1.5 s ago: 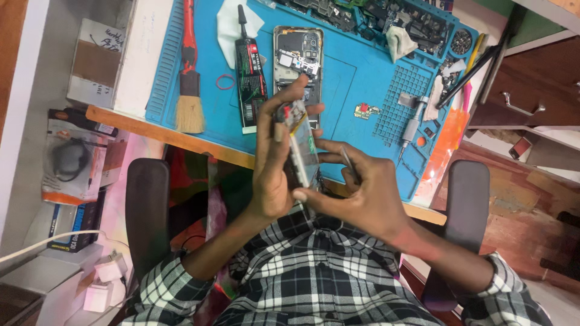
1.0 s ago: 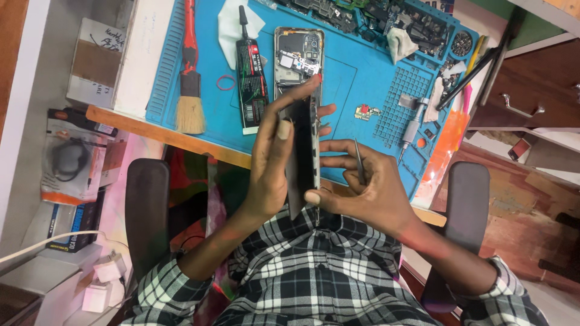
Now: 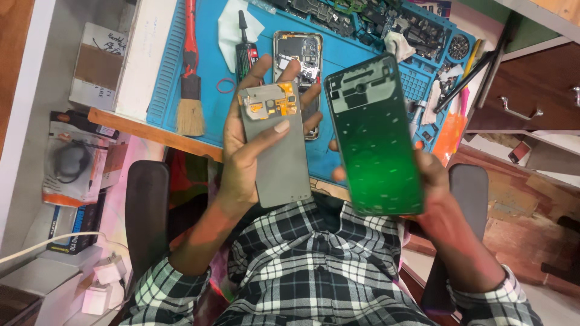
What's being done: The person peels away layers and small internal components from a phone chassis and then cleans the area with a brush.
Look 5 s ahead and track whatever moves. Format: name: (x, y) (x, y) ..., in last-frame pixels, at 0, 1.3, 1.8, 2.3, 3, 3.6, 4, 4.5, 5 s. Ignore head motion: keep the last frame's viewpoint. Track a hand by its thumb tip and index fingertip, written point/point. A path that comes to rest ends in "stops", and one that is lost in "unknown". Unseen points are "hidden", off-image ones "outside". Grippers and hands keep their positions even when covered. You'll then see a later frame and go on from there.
black phone mid-frame chassis: (374, 136) (476, 91) (455, 95) (436, 99) (321, 81) (298, 90) (358, 94) (391, 106) (325, 97)
grey display panel with orange flex cable: (275, 143) hidden hidden outside outside outside hidden hidden hidden
metal tweezers: hidden (494, 120) (478, 109) (463, 104) (392, 130) (343, 147) (353, 146) (365, 144) (378, 142)
right hand: (428, 153)/(354, 123) (472, 127)/(443, 99) (495, 119)/(428, 95) (476, 123)/(403, 104) (382, 124)/(372, 103) (347, 165)/(347, 142) (381, 166)/(371, 152) (412, 184)/(397, 170) (416, 122)/(424, 120)

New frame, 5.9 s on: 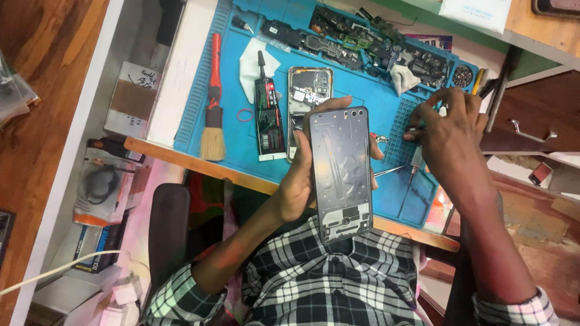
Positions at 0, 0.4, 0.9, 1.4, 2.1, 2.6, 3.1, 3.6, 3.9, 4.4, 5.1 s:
black phone mid-frame chassis: (342, 172) (337, 169) (337, 149) (344, 146) (344, 145) (339, 149) (353, 157) stops
small razor blade: hidden hidden hidden (409, 106) (311, 153) (309, 157) (305, 164) (307, 159) (307, 173) (309, 160) (304, 173)
left hand: (291, 130)/(348, 106) (292, 132)/(341, 99) (312, 162)/(317, 74) (351, 185)/(321, 87) (356, 190)/(336, 101) (353, 191)/(341, 130) (352, 184)/(336, 137) (349, 184)/(337, 138) (351, 190)/(338, 137) stops
right hand: (414, 132)/(415, 121) (416, 129)/(415, 122) (419, 136)/(414, 125) (418, 102)/(419, 98) (328, 163)/(323, 145) (324, 167)/(320, 150) (318, 173)/(316, 156) (319, 169)/(317, 152) (321, 180)/(312, 168) (321, 169)/(319, 152) (318, 180)/(313, 164)

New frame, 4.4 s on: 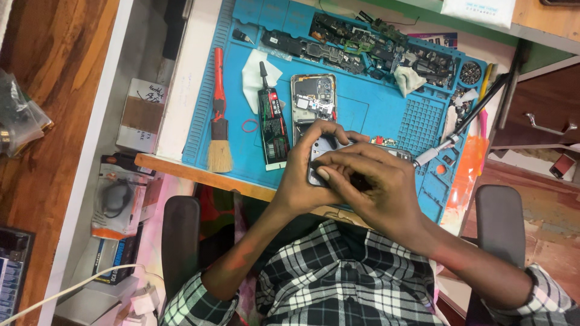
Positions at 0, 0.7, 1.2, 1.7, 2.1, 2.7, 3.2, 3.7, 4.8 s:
black phone mid-frame chassis: (359, 161) (357, 162) (349, 161) (359, 181) (344, 176) (350, 178) (346, 179) (346, 171) (339, 162)
small razor blade: (314, 166) (310, 179) (312, 175) (343, 144) (353, 120) (356, 119) (353, 122) (333, 155) (320, 164)
left hand: (359, 192)/(342, 141) (357, 194)/(340, 141) (356, 200)/(345, 143) (357, 192)/(327, 95) (325, 142)/(350, 103) (333, 144)/(359, 111) (328, 142)/(360, 113) (320, 135)/(362, 150) (309, 139)/(348, 147)
right hand: (327, 174)/(324, 158) (324, 185)/(318, 170) (327, 180)/(319, 166) (353, 155)/(349, 143) (363, 127)/(367, 111) (362, 125)/(367, 111) (358, 130)/(361, 115) (341, 161)/(342, 143) (330, 175)/(328, 156)

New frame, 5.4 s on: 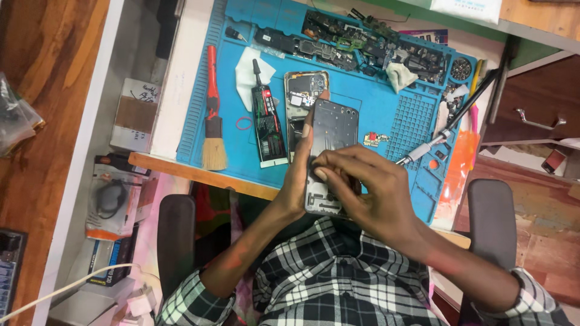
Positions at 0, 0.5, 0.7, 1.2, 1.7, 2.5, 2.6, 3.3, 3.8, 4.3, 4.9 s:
black phone mid-frame chassis: (332, 156) (326, 153) (327, 154) (330, 157) (341, 176) (336, 169) (334, 172) (337, 177) (339, 178) (334, 174) (332, 162)
small razor blade: (314, 167) (303, 192) (304, 186) (320, 164) (352, 117) (325, 147) (337, 132) (351, 122) (352, 121) (339, 130) (311, 166)
left hand: (302, 135)/(332, 118) (298, 126)/(327, 103) (297, 125)/(322, 97) (299, 127)/(324, 99) (321, 137)/(355, 108) (315, 134)/(353, 130) (315, 136)/(353, 126) (322, 136)/(357, 116) (322, 140)/(354, 120) (318, 137)/(349, 115) (310, 130)/(337, 105)
right hand: (322, 179)/(320, 163) (312, 202)/(306, 187) (315, 196)/(308, 180) (337, 170)/(327, 160) (360, 123)/(364, 108) (336, 151)/(336, 135) (343, 138)/(345, 122) (356, 129)/(362, 114) (355, 130)/(360, 115) (345, 137)/(349, 122) (321, 167)/(321, 154)

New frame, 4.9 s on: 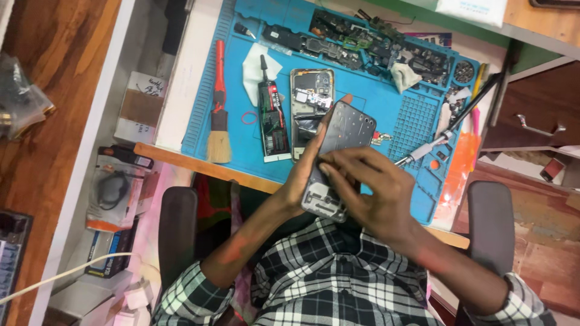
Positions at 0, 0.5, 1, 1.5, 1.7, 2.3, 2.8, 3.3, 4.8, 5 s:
black phone mid-frame chassis: (339, 159) (338, 159) (330, 155) (338, 156) (336, 156) (333, 154) stops
small razor blade: (319, 162) (321, 157) (301, 197) (315, 172) (313, 174) (305, 195) (305, 197) (311, 176) (304, 187) (304, 190)
left hand: (318, 126)/(346, 103) (315, 126)/(340, 102) (306, 121)/(333, 97) (311, 125)/(333, 100) (309, 123)/(331, 100) (307, 122)/(332, 99) (307, 122)/(331, 100) (299, 124)/(333, 105) (304, 122)/(344, 123) (305, 121)/(344, 121)
right hand: (329, 164)/(329, 150) (327, 165)/(327, 152) (313, 200)/(308, 185) (326, 180)/(322, 166) (324, 183)/(320, 169) (318, 200)/(311, 185) (322, 195)/(311, 183) (321, 187)/(315, 172) (317, 195)/(313, 179) (315, 196)/(311, 178)

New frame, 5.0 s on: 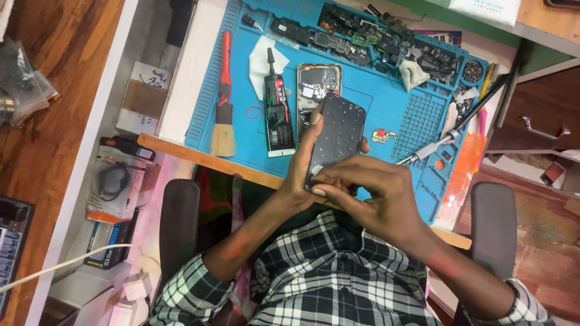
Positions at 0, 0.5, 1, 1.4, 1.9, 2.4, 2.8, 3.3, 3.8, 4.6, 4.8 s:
black phone mid-frame chassis: (337, 148) (343, 151) (349, 155) (351, 159) stops
left hand: (313, 115)/(351, 116) (324, 122)/(347, 106) (334, 128)/(356, 109) (333, 148)/(352, 113) (335, 132)/(359, 116) (339, 131)/(368, 114) (339, 130)/(377, 120) (337, 128)/(370, 114) stops
right hand: (321, 191)/(318, 173) (332, 199)/(317, 189) (340, 196)/(317, 188) (341, 189)/(318, 183) (342, 198)/(317, 188) (326, 195)/(315, 184) (334, 195)/(318, 185) (322, 196)/(316, 179) (318, 196)/(314, 183) (322, 199)/(315, 188) (319, 197)/(313, 184)

